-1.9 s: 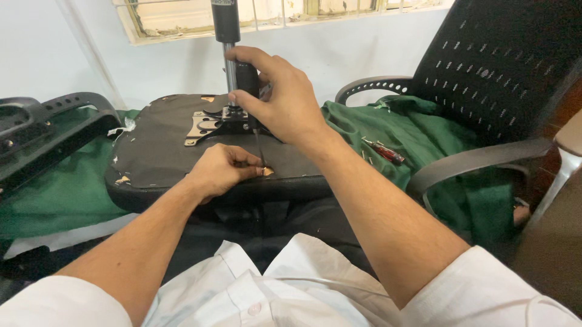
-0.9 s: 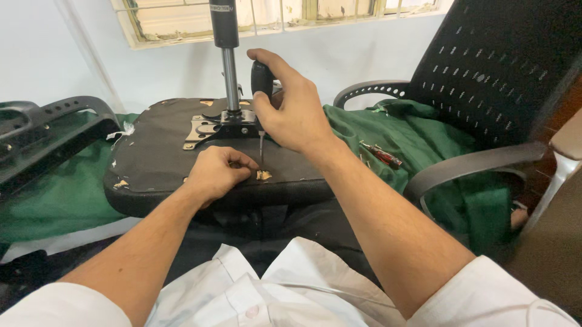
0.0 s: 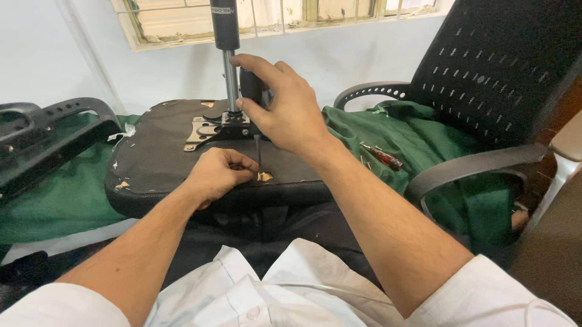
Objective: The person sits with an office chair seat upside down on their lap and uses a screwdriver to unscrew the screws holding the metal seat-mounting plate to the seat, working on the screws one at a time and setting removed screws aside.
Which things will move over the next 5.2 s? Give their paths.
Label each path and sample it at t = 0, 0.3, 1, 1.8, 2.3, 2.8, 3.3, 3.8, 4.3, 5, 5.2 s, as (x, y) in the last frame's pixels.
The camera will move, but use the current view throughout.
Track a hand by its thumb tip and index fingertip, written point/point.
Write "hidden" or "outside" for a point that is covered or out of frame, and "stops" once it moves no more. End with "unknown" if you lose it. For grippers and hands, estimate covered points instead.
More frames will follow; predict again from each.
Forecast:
black-handled screwdriver: (255, 118) (256, 119) (255, 119) (260, 118) (264, 118) (264, 118) (261, 118) (260, 117) (260, 118) (263, 118) (266, 118)
left hand: (251, 176)/(255, 170) (250, 178)/(255, 171) (265, 177)/(258, 171) (246, 175)/(254, 164) stops
right hand: (240, 102)/(234, 56) (239, 99)/(237, 57) (246, 101)/(237, 51) (259, 104)/(251, 57) (251, 97)/(257, 58) (253, 97)/(258, 53) (253, 101)/(257, 53) (260, 97)/(252, 56) (263, 92)/(250, 53) (256, 96)/(253, 57) (252, 94)/(257, 54)

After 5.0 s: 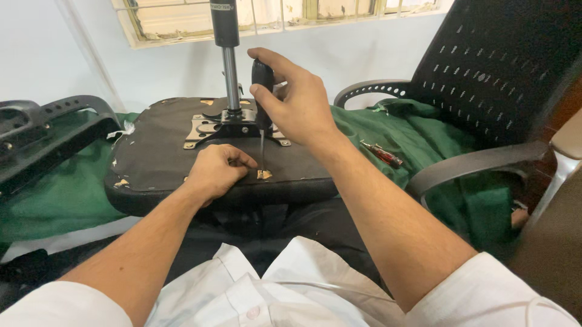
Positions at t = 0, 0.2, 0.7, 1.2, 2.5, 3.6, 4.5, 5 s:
right hand: (255, 92)/(253, 53) (251, 90)/(257, 50) (251, 96)/(247, 54) (250, 90)/(232, 49) (250, 83)/(249, 53) (259, 85)/(260, 50) (262, 82)/(258, 48) (250, 89)/(254, 56)

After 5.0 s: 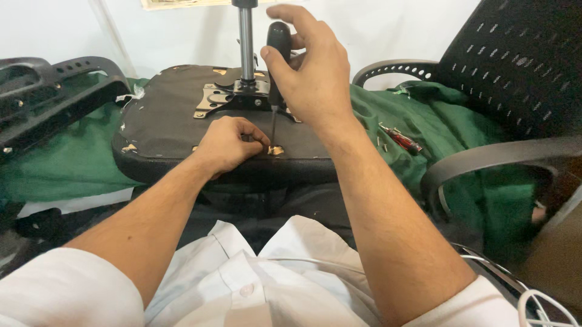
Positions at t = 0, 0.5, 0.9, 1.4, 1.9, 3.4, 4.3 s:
left hand: (258, 148)/(266, 143) (258, 148)/(265, 142) (258, 147)/(265, 141) (258, 147)/(265, 142) (260, 148)/(265, 141) (270, 153)/(265, 145) (270, 152)/(264, 142)
right hand: (266, 51)/(273, 11) (275, 51)/(273, 6) (278, 51)/(276, 16) (268, 53)/(273, 19) (284, 46)/(280, 9) (280, 54)/(281, 10) (274, 52)/(276, 10)

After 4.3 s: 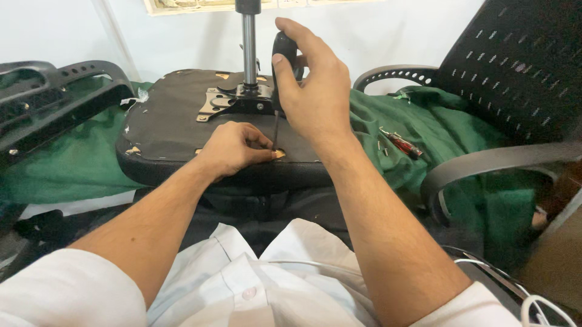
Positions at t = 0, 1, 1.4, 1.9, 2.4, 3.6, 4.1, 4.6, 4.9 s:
left hand: (273, 156)/(266, 146) (270, 156)/(266, 148) (251, 137)/(254, 131) (232, 136)/(234, 132) stops
right hand: (277, 58)/(280, 18) (266, 68)/(270, 23) (282, 58)/(280, 20) (287, 60)/(285, 14) (277, 63)/(288, 29) (265, 69)/(275, 29) (274, 62)/(276, 32) (275, 54)/(280, 24) (275, 61)/(278, 32)

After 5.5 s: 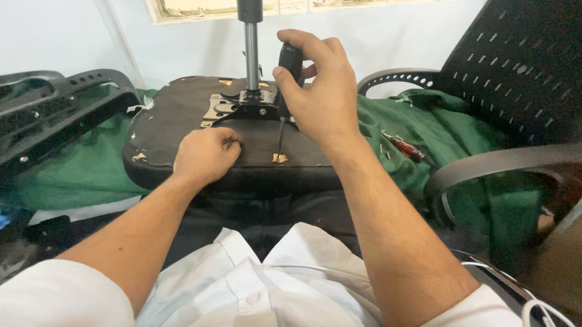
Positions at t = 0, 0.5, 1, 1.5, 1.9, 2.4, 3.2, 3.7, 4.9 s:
right hand: (278, 75)/(281, 37) (276, 72)/(283, 39) (278, 66)/(278, 32) (279, 73)/(279, 40) (277, 72)/(273, 36) (286, 66)/(279, 29) (287, 55)/(282, 25) (281, 65)/(280, 43) (285, 62)/(288, 35)

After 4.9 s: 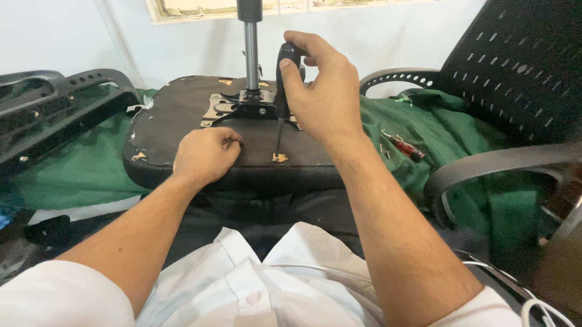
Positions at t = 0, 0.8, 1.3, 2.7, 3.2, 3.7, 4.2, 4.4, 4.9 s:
right hand: (285, 62)/(288, 34) (290, 58)/(285, 29) (274, 66)/(284, 42) (285, 72)/(288, 39) (286, 73)/(293, 39) (284, 74)/(287, 40) (278, 76)/(283, 43) (285, 69)/(286, 33) (280, 76)/(280, 38)

